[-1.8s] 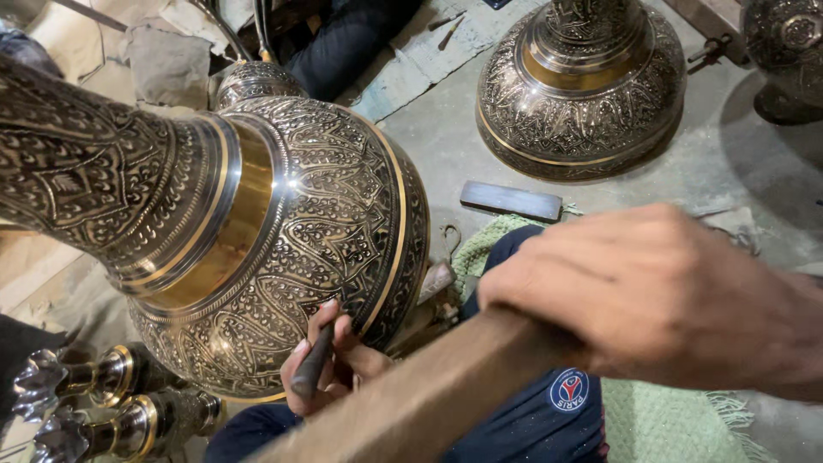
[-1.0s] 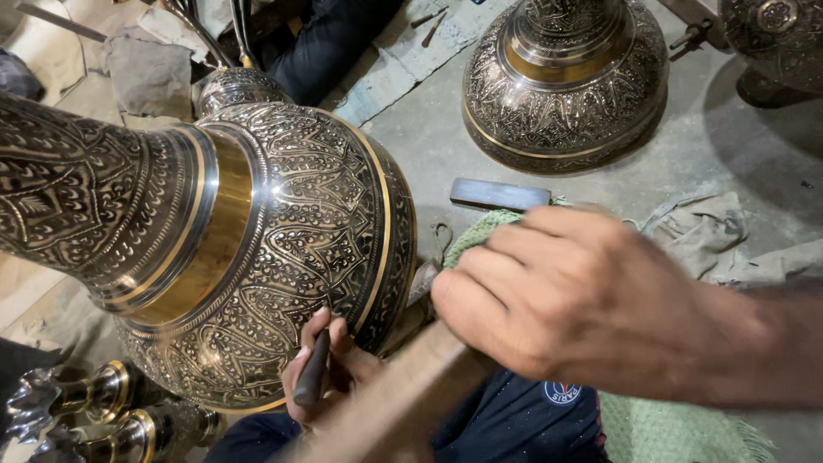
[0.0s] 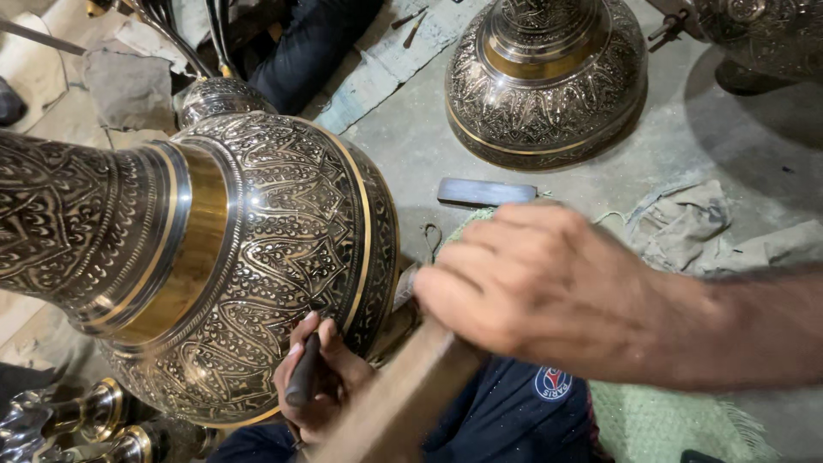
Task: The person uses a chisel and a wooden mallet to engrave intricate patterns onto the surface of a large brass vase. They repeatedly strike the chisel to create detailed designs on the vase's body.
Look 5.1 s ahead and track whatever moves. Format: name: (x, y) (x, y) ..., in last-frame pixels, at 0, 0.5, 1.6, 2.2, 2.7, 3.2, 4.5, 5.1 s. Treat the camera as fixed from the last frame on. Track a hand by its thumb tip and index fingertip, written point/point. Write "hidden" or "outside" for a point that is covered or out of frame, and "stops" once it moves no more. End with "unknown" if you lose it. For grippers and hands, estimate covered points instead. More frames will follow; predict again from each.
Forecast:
flat wooden mallet stick: (405, 392) (381, 391) (498, 248) (465, 145) (343, 247) (329, 232) (333, 286) (365, 214)
steel chisel: (305, 368) (308, 366) (283, 287) (293, 284) (298, 286) (307, 286) (299, 339) (157, 410)
left hand: (324, 335)/(295, 351) (327, 336)/(298, 345) (307, 303)/(272, 264) (303, 295)/(269, 261) (303, 298)/(271, 261) (302, 307)/(289, 279) (310, 317)/(294, 299) (211, 379)/(153, 398)
right hand: (442, 297)/(478, 290) (442, 281)/(482, 273) (481, 306)/(480, 276) (533, 261)/(521, 172) (479, 273)/(410, 199) (462, 272)/(414, 211) (463, 255)/(411, 232) (478, 266)/(444, 209)

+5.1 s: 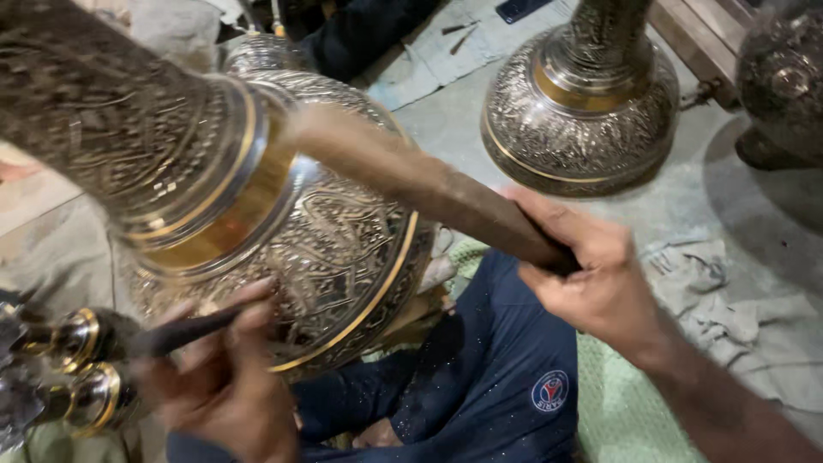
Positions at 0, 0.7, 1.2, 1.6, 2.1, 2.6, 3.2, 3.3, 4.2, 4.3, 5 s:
flat wooden mallet stick: (435, 190) (493, 244) (440, 223) (352, 311) (361, 309) (345, 323) (306, 335) (320, 339) (336, 359) (329, 337) (333, 336)
steel chisel: (199, 328) (233, 332) (322, 285) hidden hidden hidden hidden (314, 291) (316, 306) hidden hidden
left hand: (254, 311)/(199, 316) (273, 322)/(222, 313) (336, 282)/(306, 261) (351, 303)/(314, 280) (361, 310)/(308, 282) (353, 302)/(319, 277) (358, 310)/(304, 294) (340, 300)/(312, 282) (343, 307)/(324, 281) (348, 310)/(313, 287) (322, 323)/(328, 276)
right hand: (528, 264)/(517, 201) (493, 336)/(495, 301) (568, 299)/(535, 239) (511, 286)/(481, 237) (502, 261)/(513, 257) (498, 259)/(488, 242) (504, 291)/(496, 263) (506, 301)/(496, 268) (502, 285)/(489, 272) (500, 261)/(499, 259) (487, 258)/(485, 246)

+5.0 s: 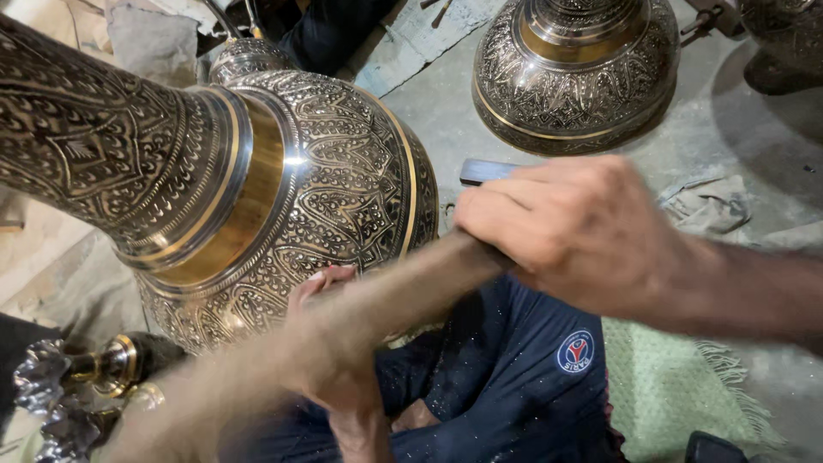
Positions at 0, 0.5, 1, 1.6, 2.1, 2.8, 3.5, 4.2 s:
flat wooden mallet stick: (334, 334) (313, 342) (349, 263) (344, 290) (357, 269) (394, 264) (394, 228) (378, 258)
steel chisel: hidden hidden (321, 304) hidden hidden hidden (330, 287) hidden
left hand: (328, 323)/(327, 276) (327, 309)/(311, 301) (330, 292)/(321, 282) (333, 309)/(321, 302) (334, 305)/(326, 303) (337, 302)/(337, 296) (316, 304)/(309, 269) (313, 308)/(323, 291)
right hand: (479, 232)/(474, 221) (466, 250)/(470, 236) (486, 270)/(459, 218) (491, 268)/(475, 242) (493, 250)/(473, 222) (498, 244)/(454, 220) (463, 233)/(420, 181) (490, 235)/(413, 199)

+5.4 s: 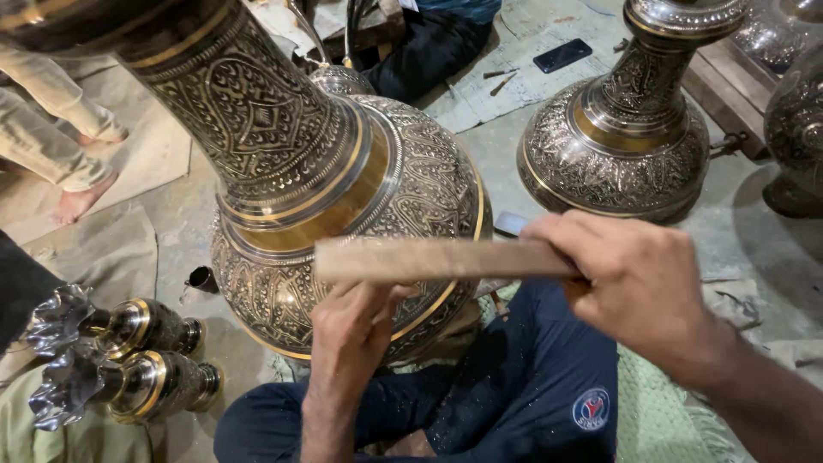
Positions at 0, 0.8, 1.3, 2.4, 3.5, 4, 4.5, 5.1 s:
large engraved brass vase: (321, 190) (321, 190) (321, 190) (321, 190) (313, 207) (346, 211) (339, 208) (312, 198)
flat wooden mallet stick: (457, 258) (453, 300) (453, 292) (455, 277) (542, 156) (514, 154) (516, 149) (550, 156)
steel chisel: hidden hidden hidden hidden (217, 368) (240, 301) (239, 306) (236, 346)
left hand: (394, 295)/(400, 281) (396, 313)/(399, 303) (405, 311)/(403, 298) (403, 294)/(399, 276) (229, 357)/(230, 350) (227, 295)/(253, 295) (234, 290)/(260, 292) (241, 333)/(235, 335)
right hand: (564, 264)/(537, 232) (568, 296)/(558, 261) (559, 293)/(556, 270) (564, 282)/(558, 254) (520, 211)/(515, 187) (503, 188)/(494, 181) (510, 176)/(506, 177) (539, 185)/(534, 172)

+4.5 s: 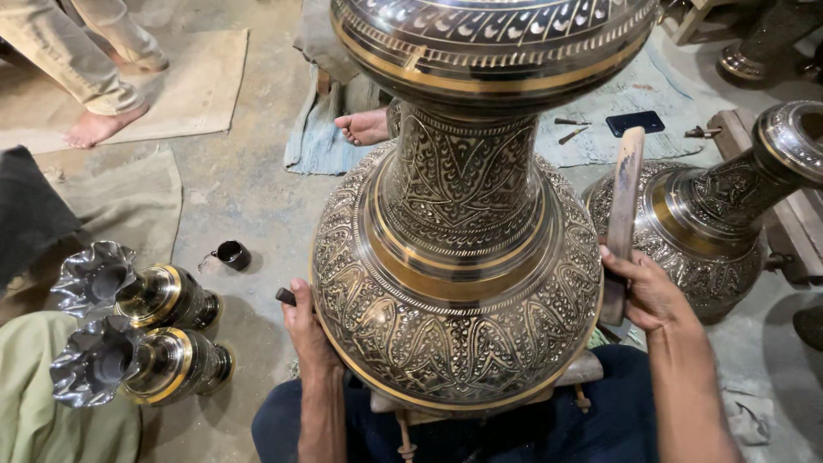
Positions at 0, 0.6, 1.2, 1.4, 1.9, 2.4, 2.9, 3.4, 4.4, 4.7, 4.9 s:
large engraved brass vase: (457, 238) (464, 232) (483, 245) stops
flat wooden mallet stick: (621, 225) (666, 251) (747, 299) (739, 307) (594, 394) (521, 444) (518, 450) outside (491, 419) outside outside
steel chisel: (291, 298) (261, 333) (465, 370) (509, 370) (478, 397) (493, 373) (482, 361) (497, 371) (483, 364) (479, 363) (508, 385)
left hand: (293, 280)/(314, 288) (271, 321)/(262, 321) (491, 376)/(466, 343) (530, 375)/(512, 344) (485, 370)/(494, 359) (520, 381)/(499, 349) (508, 369)/(494, 346) (504, 392)/(502, 354) (507, 395)/(503, 362) (475, 348)/(486, 334) (550, 402)/(551, 360)
right hand: (606, 250)/(596, 246) (648, 276)/(636, 256) (710, 393)/(708, 369) (752, 441)/(751, 390) outside/(780, 417) outside/(736, 435) (731, 462)/(732, 427) (731, 457)/(731, 426) (720, 452)/(724, 428) outside/(731, 439) outside/(727, 438)

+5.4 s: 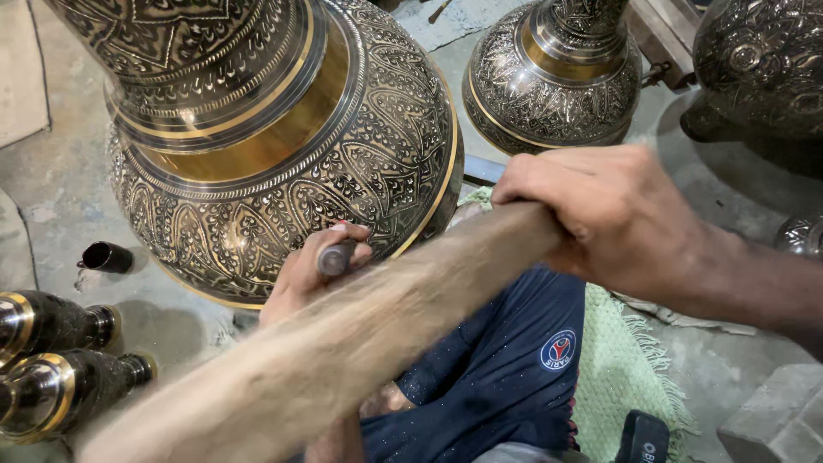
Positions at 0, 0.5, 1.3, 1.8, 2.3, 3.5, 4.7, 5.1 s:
flat wooden mallet stick: (354, 328) (377, 254) (373, 195) (389, 241) (409, 238) (416, 183) (401, 208) (423, 211)
steel chisel: (338, 255) (341, 256) (345, 259) hidden hidden (356, 236) hidden hidden
left hand: (369, 268)/(342, 235) (337, 260)/(327, 243) (336, 260)/(337, 239) (338, 270)/(335, 276) (338, 270)/(341, 254) (337, 253)/(333, 222) (335, 253)/(347, 237) (341, 255)/(345, 252)
right hand: (518, 244)/(505, 198) (529, 207)/(530, 185) (519, 252)/(526, 212) (545, 244)/(528, 210) (537, 245)/(529, 210) (534, 213)/(526, 182) (525, 216)/(509, 185) (518, 213)/(497, 182)

